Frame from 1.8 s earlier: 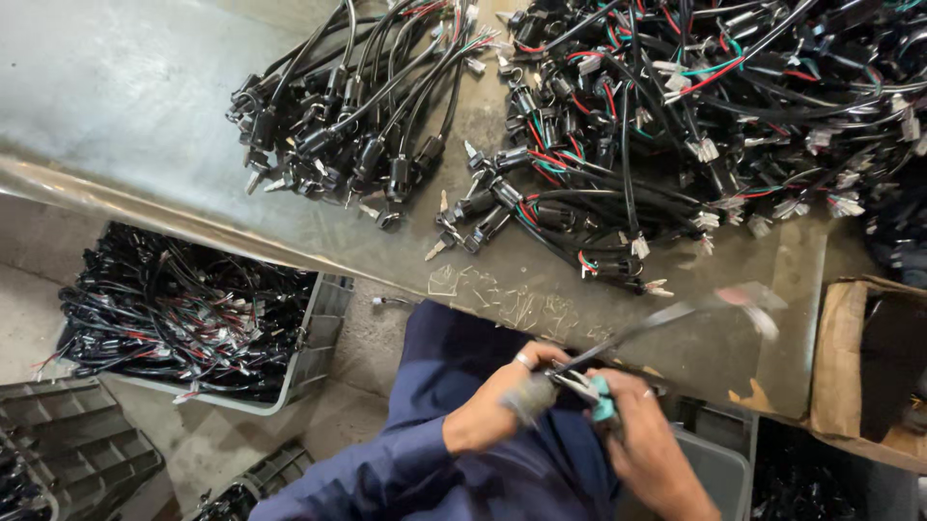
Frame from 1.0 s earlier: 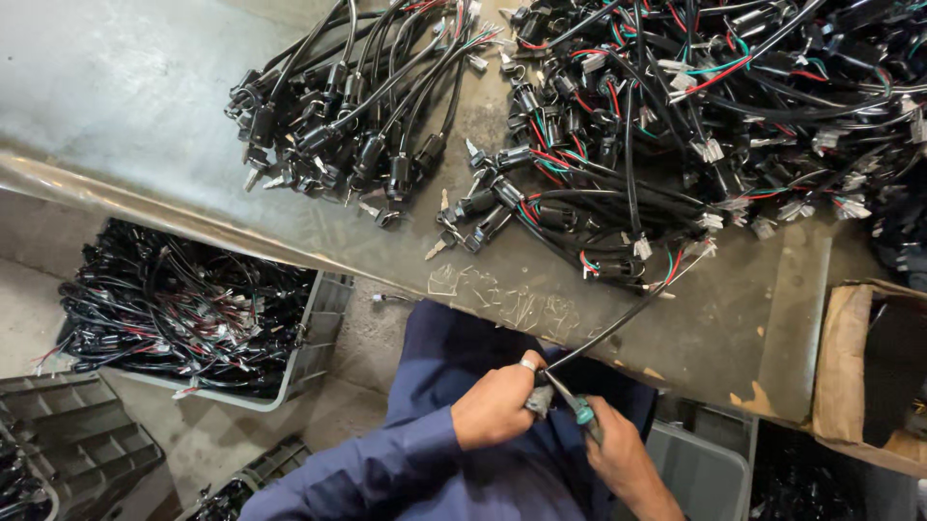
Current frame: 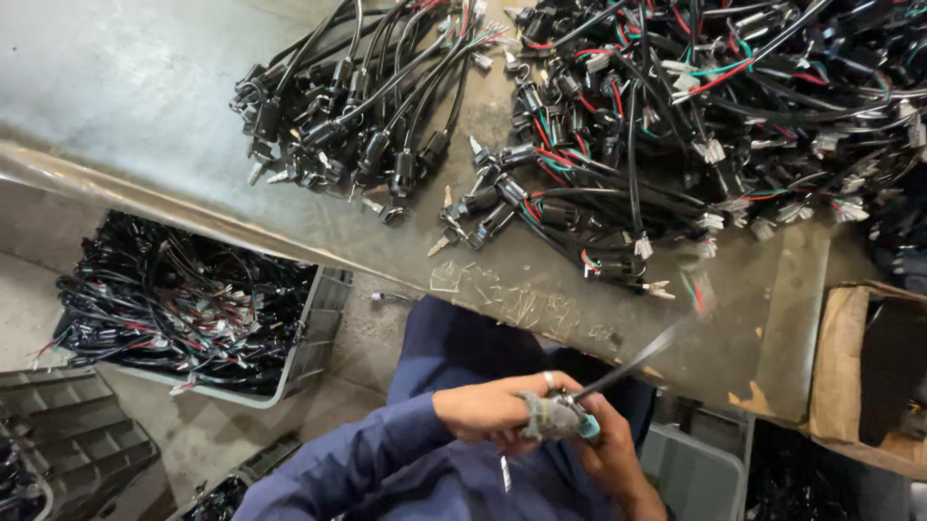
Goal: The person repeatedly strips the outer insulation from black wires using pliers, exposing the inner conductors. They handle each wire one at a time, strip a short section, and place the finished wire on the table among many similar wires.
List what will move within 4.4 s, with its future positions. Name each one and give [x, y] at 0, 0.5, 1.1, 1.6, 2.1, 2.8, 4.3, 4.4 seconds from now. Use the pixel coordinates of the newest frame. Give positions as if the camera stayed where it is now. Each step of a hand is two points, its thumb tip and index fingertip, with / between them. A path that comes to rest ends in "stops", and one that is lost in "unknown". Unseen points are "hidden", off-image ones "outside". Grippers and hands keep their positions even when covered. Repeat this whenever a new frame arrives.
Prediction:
teal-handled needle-nose pliers: [587, 426] [562, 419] [583, 406] [574, 410] [593, 394] [598, 378] [626, 281] [626, 281]
key switch with black cable: [597, 386] [571, 348] [592, 351] [580, 341] [574, 288] [602, 342] hidden hidden
key switch with black cable: [542, 195] [542, 195] [542, 195] [542, 195] [542, 195] [542, 195] [595, 190] [636, 308]
left hand: [559, 415]/[574, 387] [520, 406]/[537, 355] [559, 409]/[573, 382] [544, 396]/[548, 352] [533, 322]/[547, 324] [565, 380]/[573, 349] [554, 235]/[572, 206] [569, 344]/[602, 326]
right hand: [567, 425]/[565, 400] [555, 435]/[559, 412] [559, 405]/[560, 373] [565, 420]/[571, 401] [571, 419]/[567, 391] [590, 393]/[596, 371] [631, 306]/[630, 280] [674, 318]/[637, 280]

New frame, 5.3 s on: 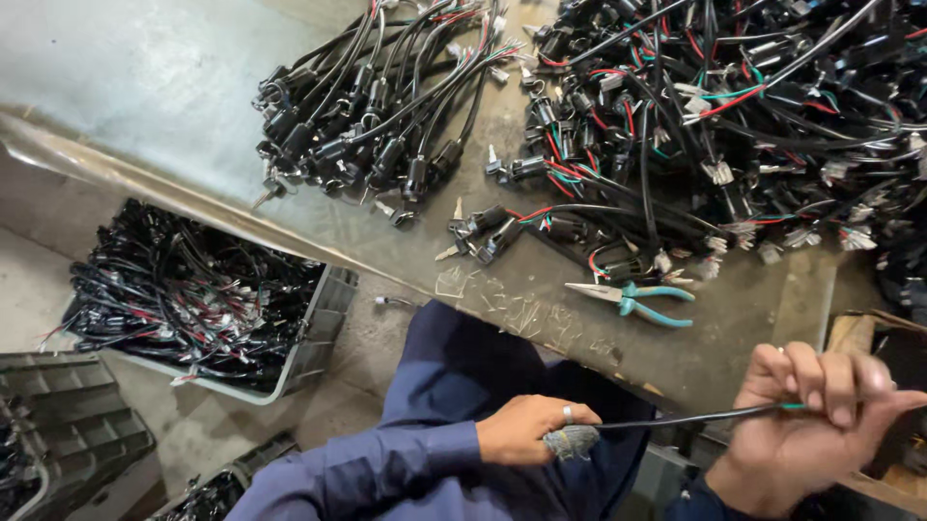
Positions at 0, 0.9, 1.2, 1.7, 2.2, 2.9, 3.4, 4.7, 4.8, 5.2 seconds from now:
teal-handled needle-nose pliers: [629, 300] [629, 300] [629, 300] [629, 300] [629, 300] [629, 304] [668, 369] [588, 415] stops
key switch with black cable: [645, 424] [625, 407] [620, 416] [610, 380] [606, 380] [602, 346] [587, 322] [580, 355] [582, 363] [583, 362]
left hand: [583, 441]/[595, 427] [569, 420]/[589, 376] [575, 430]/[589, 398] [581, 417]/[582, 386] [580, 416]/[591, 378] [580, 374]/[575, 357] [556, 342]/[556, 337] [559, 408]/[557, 392] [557, 408]/[556, 389] [551, 403]/[551, 379]
right hand: [894, 404]/[830, 412] [612, 413]/[615, 402] [591, 422]/[612, 397] [602, 424]/[605, 396] [572, 439]/[581, 405] [611, 348]/[644, 320] [634, 378]/[661, 364] [606, 450]/[599, 407] [604, 447]/[595, 406] [592, 439]/[588, 409]

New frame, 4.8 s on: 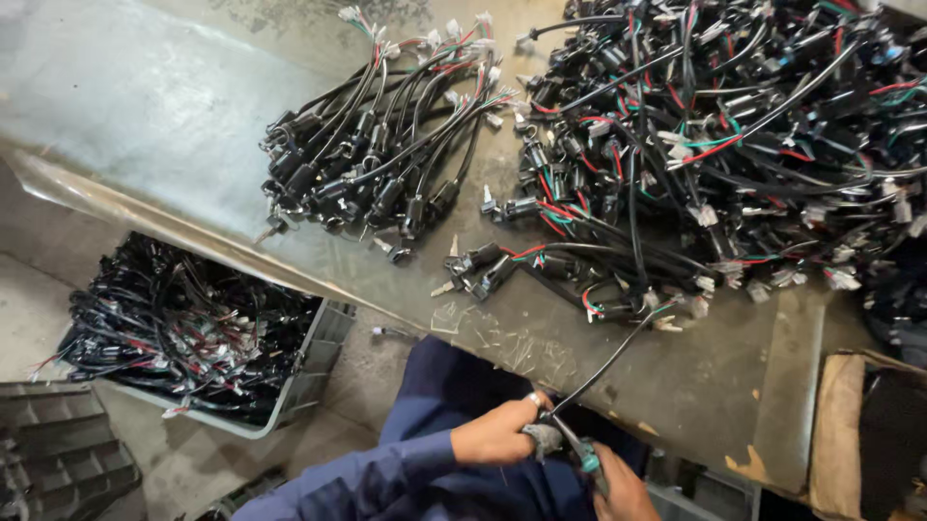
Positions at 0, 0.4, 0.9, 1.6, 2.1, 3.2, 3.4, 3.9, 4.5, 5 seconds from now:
teal-handled needle-nose pliers: [587, 454] [584, 453] [567, 458] [585, 458] [627, 367] [673, 342] stops
key switch with black cable: [577, 392] [577, 391] [568, 395] [598, 406] [382, 127] hidden hidden hidden hidden hidden
key switch with black cable: [543, 205] [543, 205] [543, 205] [543, 205] [543, 205] [620, 429] [656, 447] [635, 437] [620, 448] [624, 448]
left hand: [552, 438]/[551, 419] [546, 433]/[546, 408] [518, 428]/[532, 383] [561, 447]/[573, 416] [406, 187]/[408, 168] [590, 466]/[596, 441] [605, 478]/[619, 460] [585, 460]/[593, 449] [571, 458]/[583, 427] [580, 464]/[591, 433]
right hand: [601, 482]/[590, 439] [588, 473]/[583, 442] [567, 476]/[568, 441] [569, 457]/[573, 431] [621, 397]/[644, 360] [783, 388]/[740, 409] [838, 429]/[778, 451] [647, 435]/[627, 426] [589, 447]/[593, 439] [594, 455]/[600, 438]

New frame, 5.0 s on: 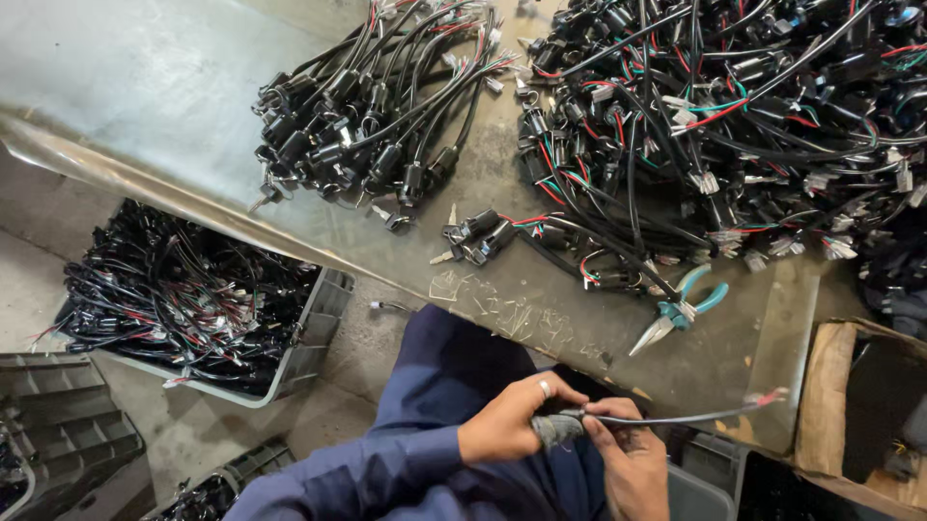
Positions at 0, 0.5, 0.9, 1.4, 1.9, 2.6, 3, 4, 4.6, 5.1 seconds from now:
key switch with black cable: [617, 420] [619, 390] [604, 381] [605, 417] [615, 409] [614, 355] [629, 375] [612, 348] [604, 353] [618, 339]
left hand: [573, 434]/[585, 404] [573, 421]/[585, 386] [564, 407]/[567, 385] [566, 436]/[579, 405] [560, 431]/[580, 399] [578, 408]/[584, 367] [560, 405]/[597, 372] [574, 364]/[575, 340] [576, 382]/[589, 358] [588, 381]/[589, 355]
right hand: [587, 424]/[593, 408] [592, 424]/[615, 398] [577, 422]/[589, 394] [586, 431]/[611, 395] [590, 418]/[624, 371] [593, 404]/[604, 378] [599, 399]/[626, 362] [574, 400]/[600, 365] [573, 412]/[579, 386] [659, 356]/[668, 334]

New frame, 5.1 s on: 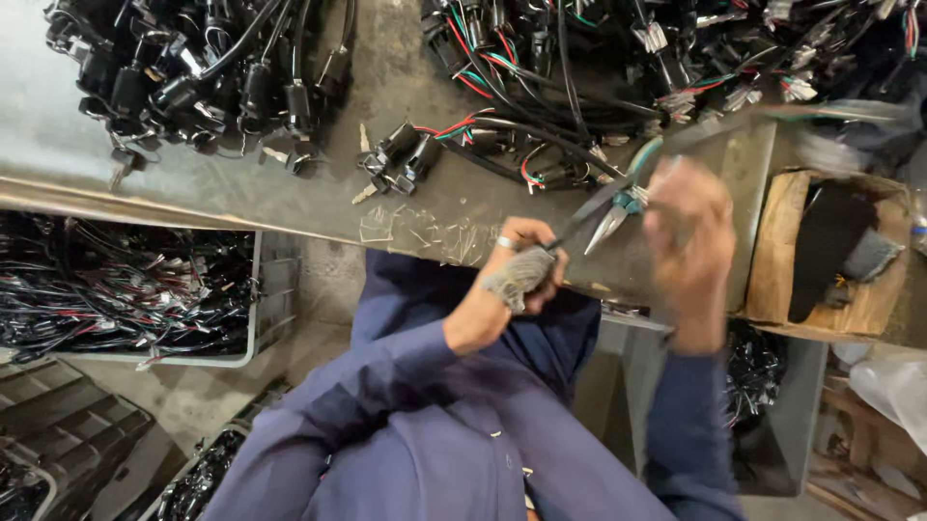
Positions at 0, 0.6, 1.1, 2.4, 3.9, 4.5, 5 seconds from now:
teal-handled needle-nose pliers: [630, 198] [582, 327] [567, 289] [539, 312] [595, 188] [595, 200] [595, 200]
key switch with black cable: [577, 221] [552, 221] [565, 274] [530, 242] hidden hidden hidden
key switch with black cable: [424, 132] [424, 132] [424, 132] [424, 132] [487, 97] [565, 184] [636, 310]
left hand: [552, 264]/[550, 234] [509, 236]/[523, 236] [530, 289]/[544, 263] [484, 301]/[489, 272] [454, 130]/[458, 94] [502, 233]/[539, 198] [560, 342]/[578, 319]
right hand: [629, 220]/[638, 194] [567, 348]/[577, 322] [577, 297]/[566, 261] [538, 333]/[540, 306] [605, 238]/[605, 215] [733, 122]/[682, 116] [789, 252]/[722, 266]

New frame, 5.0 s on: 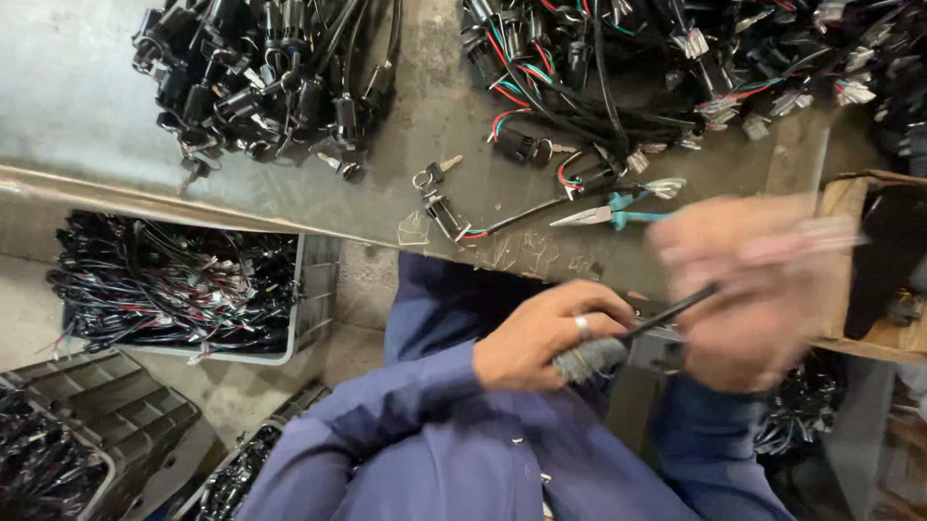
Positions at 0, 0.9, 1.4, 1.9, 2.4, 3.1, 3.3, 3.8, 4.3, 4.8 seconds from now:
teal-handled needle-nose pliers: [618, 213] [618, 213] [618, 213] [618, 213] [618, 213] [676, 275] [581, 342] [590, 321] [570, 323] [567, 336]
key switch with black cable: [655, 320] [611, 300] [611, 307] [575, 243] [611, 317] [569, 235] [586, 266] [583, 302] [556, 271] [562, 269]
left hand: [582, 354]/[601, 331] [553, 320]/[563, 286] [544, 335]/[579, 290] [545, 282]/[546, 254] [581, 330]/[591, 298] [528, 259]/[533, 256] [543, 276]/[556, 268] [531, 295]/[559, 284] [534, 319]/[530, 304] [510, 331]/[514, 299]
right hand: [811, 267]/[744, 281] [580, 310]/[586, 296] [575, 314]/[602, 262] [550, 322]/[551, 276] [575, 339]/[572, 318] [631, 288]/[670, 268] [570, 376]/[571, 339] [588, 334]/[584, 301] [587, 345]/[578, 311] [573, 351]/[566, 327]

